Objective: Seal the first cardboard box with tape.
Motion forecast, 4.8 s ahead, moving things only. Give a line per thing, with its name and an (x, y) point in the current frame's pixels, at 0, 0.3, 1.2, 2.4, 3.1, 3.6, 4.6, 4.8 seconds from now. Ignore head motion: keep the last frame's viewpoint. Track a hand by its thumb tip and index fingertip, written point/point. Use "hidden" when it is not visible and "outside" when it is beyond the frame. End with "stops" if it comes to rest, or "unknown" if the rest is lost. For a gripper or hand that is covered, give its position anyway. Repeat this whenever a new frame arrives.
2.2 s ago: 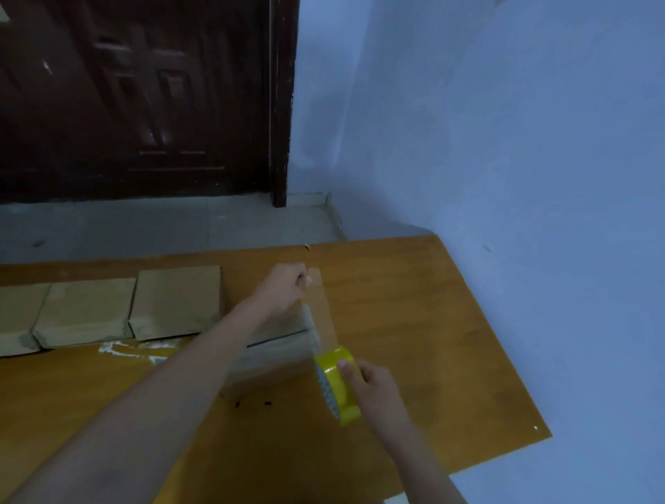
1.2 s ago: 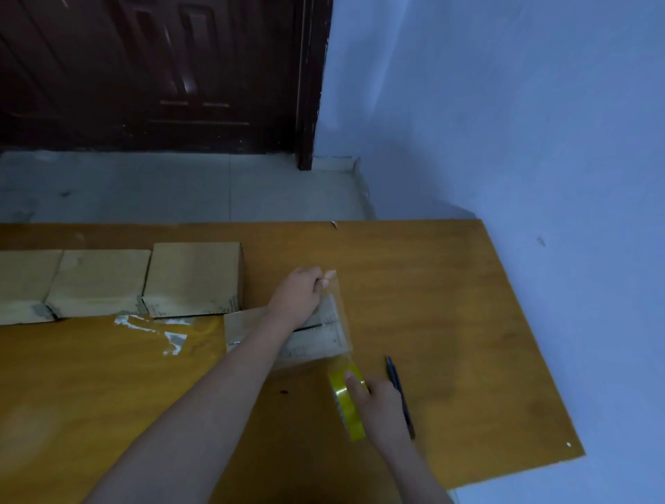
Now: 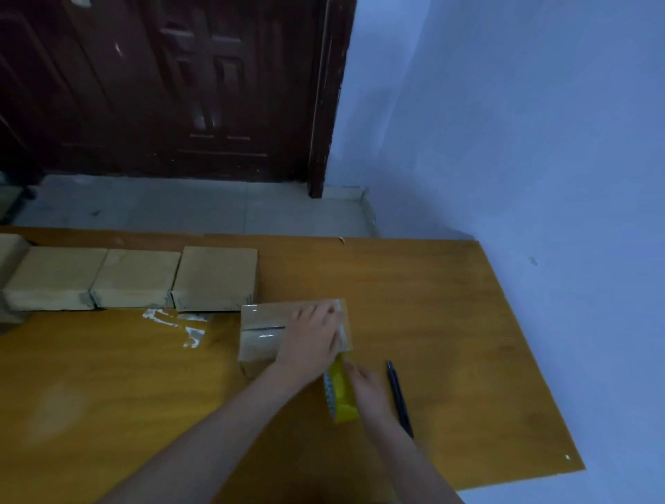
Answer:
yellow tape roll: (340, 391) (337, 400) (346, 409) (340, 412) (336, 410) (373, 411) (371, 406) (371, 406)
black utility knife: (399, 398) (399, 398) (397, 384) (392, 389) (417, 414) stops
left hand: (334, 335)/(335, 324) (339, 347)/(330, 335) (352, 395)/(332, 346) (356, 411)/(342, 330) (344, 364)/(337, 346) (325, 361)/(333, 338) (347, 317)/(338, 305) (353, 315)/(343, 307)
right hand: (345, 360)/(334, 374) (337, 385)/(329, 400) (391, 386)/(411, 388) (403, 393)/(388, 372) (337, 391)/(339, 387) (374, 383)/(373, 385) (367, 375)/(367, 385) (367, 375)/(366, 383)

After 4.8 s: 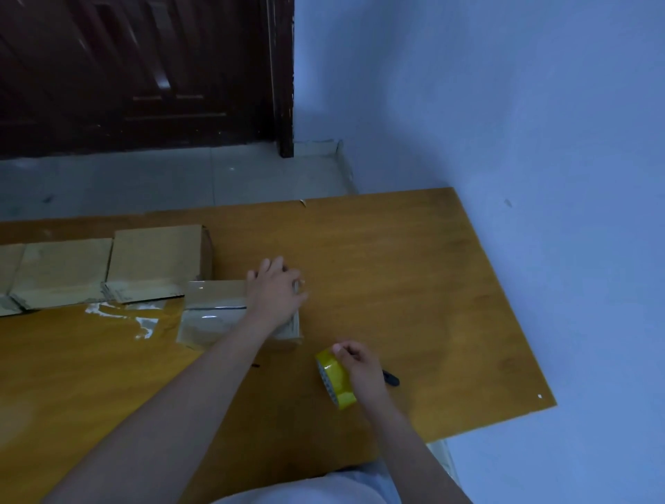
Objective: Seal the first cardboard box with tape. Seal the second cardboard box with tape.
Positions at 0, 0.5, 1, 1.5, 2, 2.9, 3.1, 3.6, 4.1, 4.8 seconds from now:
yellow tape roll: (337, 377) (336, 379) (334, 381) (332, 379) (310, 397) (371, 284) (356, 292) (223, 293) (199, 289) (305, 348)
cardboard box with taped seam: (240, 314) (240, 315) (241, 318) (241, 314) (243, 315) (325, 217) stops
small printed cardboard box: (62, 273) (62, 273) (62, 273) (62, 273) (62, 273) (62, 273) (62, 273) (64, 272) (80, 271) (186, 311)
plain square cardboard box: (159, 263) (159, 263) (159, 263) (159, 263) (159, 263) (159, 263) (159, 263) (159, 263) (156, 256) (253, 306)
left hand: (312, 286)/(302, 278) (320, 290)/(304, 298) (289, 356)/(292, 337) (305, 325)/(318, 305) (198, 324)/(186, 307) (293, 223)/(265, 218) (266, 219)/(243, 217) (55, 268)/(16, 260) (46, 267)/(28, 270) (174, 308)/(142, 294)
right hand: (331, 346)/(330, 355) (332, 345)/(330, 354) (331, 341)/(330, 351) (330, 342)/(328, 354) (289, 362)/(294, 377) (359, 257)/(360, 261) (340, 267)/(342, 271) (199, 269)/(199, 272) (166, 259)/(179, 255) (284, 313)/(287, 314)

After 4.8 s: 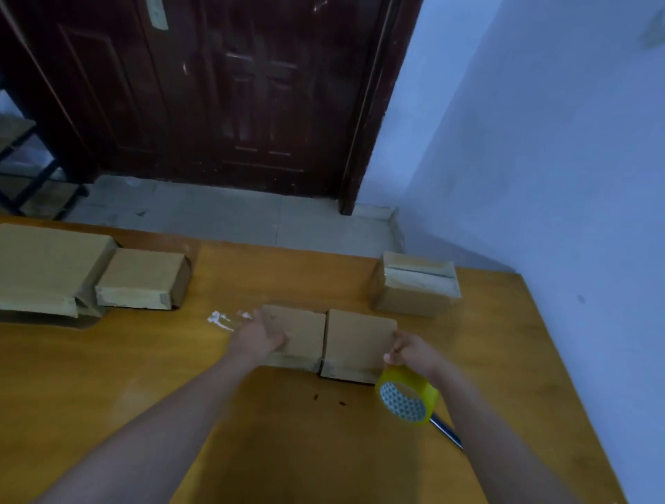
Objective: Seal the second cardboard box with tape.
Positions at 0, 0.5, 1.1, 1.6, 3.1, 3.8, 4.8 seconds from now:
yellow tape roll: (406, 394) (482, 407) (443, 414) (409, 399) (431, 377) (406, 351) (410, 408)
small printed cardboard box: (291, 338) (369, 351) (374, 350) (357, 348) (336, 373) stops
plain square cardboard box: (359, 346) (431, 353) (439, 351) stops
left hand: (289, 333)/(260, 316) (369, 361)/(341, 336) (373, 343)/(337, 314) (354, 353)/(331, 319) (422, 331)/(412, 342) (349, 303)/(357, 316) (307, 338)/(318, 336)
right hand: (389, 358)/(391, 359) (466, 372)/(466, 353) (421, 373)/(421, 383) (395, 360)/(397, 368) (423, 322)/(412, 332) (409, 338)/(406, 343) (387, 375)/(406, 373)

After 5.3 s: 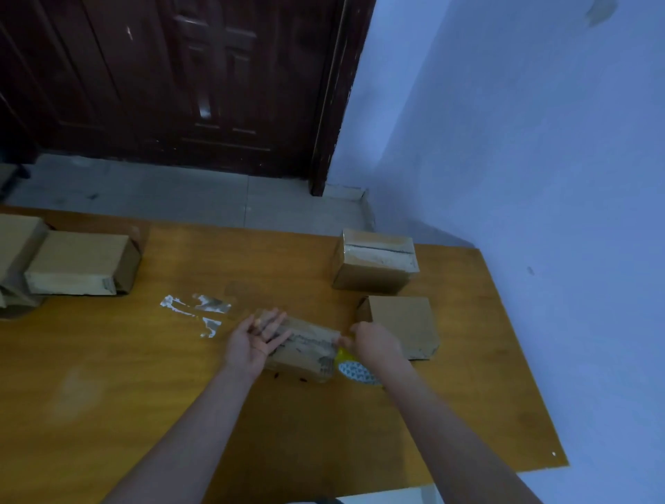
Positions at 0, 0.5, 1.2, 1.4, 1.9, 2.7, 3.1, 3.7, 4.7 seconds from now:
yellow tape roll: (357, 367) (340, 375) (333, 381) (331, 382) (329, 383) (326, 388) (327, 397) (334, 401) (350, 431)
small printed cardboard box: (303, 349) (303, 349) (303, 349) (303, 349) (303, 349) (278, 348) (281, 355) (287, 358) (299, 362)
left hand: (256, 318)/(265, 315) (241, 318)/(246, 314) (240, 316)/(246, 313) (240, 309)/(246, 314) (236, 316)/(239, 330) (250, 324)/(245, 333) (245, 342)/(244, 342) (317, 366)/(300, 339) (318, 374)/(305, 380)
right hand: (337, 335)/(354, 339) (316, 344)/(330, 348) (311, 347)/(326, 357) (311, 348)/(325, 360) (308, 349)/(322, 359) (308, 352)/(322, 362) (311, 360)/(321, 367) (336, 392)/(328, 378) (350, 391)/(349, 415)

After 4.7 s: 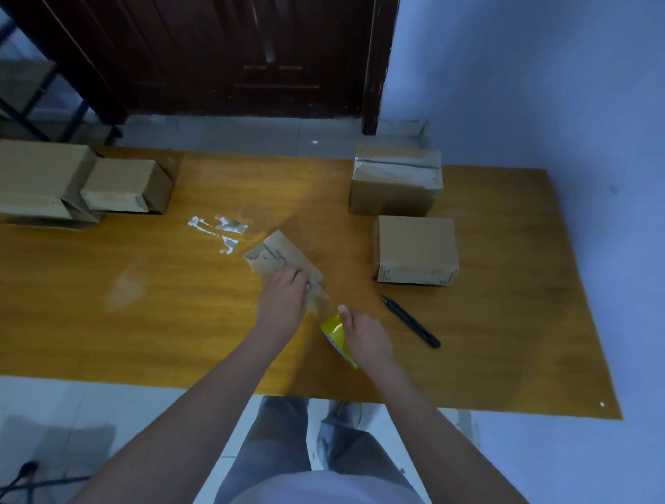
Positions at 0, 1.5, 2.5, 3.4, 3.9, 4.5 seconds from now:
yellow tape roll: (341, 341) (346, 341) (347, 340) (351, 347) (365, 316) (347, 261)
small printed cardboard box: (284, 267) (281, 267) (282, 265) (282, 265) (286, 288) (295, 293)
black utility knife: (410, 321) (346, 291) hidden (391, 327) stops
left hand: (309, 284)/(301, 291) (340, 313)/(304, 263) (343, 315)/(303, 262) (311, 287)/(305, 271) (327, 284)/(304, 269) (322, 224)/(310, 238)
right hand: (342, 304)/(345, 328) (363, 307)/(356, 305) (345, 298)/(341, 299) (339, 318)/(337, 320) (360, 293)/(355, 295) (359, 230)/(348, 236)

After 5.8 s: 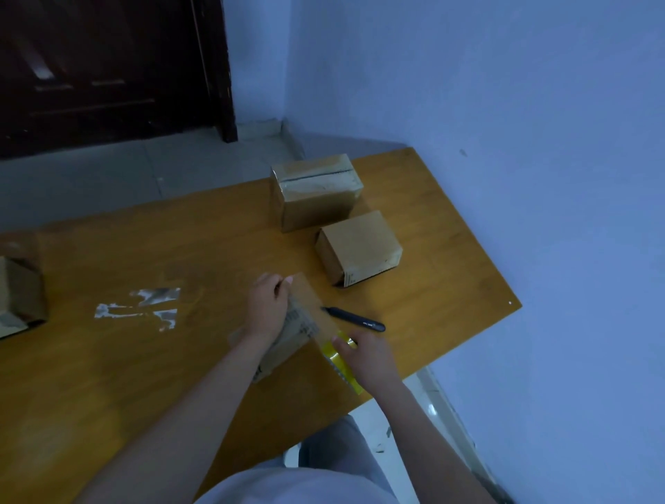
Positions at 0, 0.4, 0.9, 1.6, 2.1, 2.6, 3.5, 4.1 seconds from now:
yellow tape roll: (343, 363) (342, 355) (330, 348) (330, 350) (314, 347) (315, 375) stops
small printed cardboard box: (281, 335) (281, 335) (281, 335) (284, 338) (265, 309) stops
black utility knife: (354, 319) (354, 319) (354, 319) (354, 319) (354, 319) (354, 319) (362, 321) (341, 325)
left hand: (287, 277)/(278, 299) (281, 277)/(278, 298) (276, 280)/(274, 299) (266, 295)/(268, 300) (306, 310)/(296, 284) (324, 335)/(301, 285) (322, 347)/(303, 286) (319, 346)/(300, 286)
right hand: (334, 335)/(353, 356) (331, 328)/(344, 344) (322, 324)/(333, 332) (321, 326)/(331, 344) (313, 342)/(307, 340) (314, 336)/(324, 365) (363, 328)/(362, 325) (344, 332)/(339, 320)

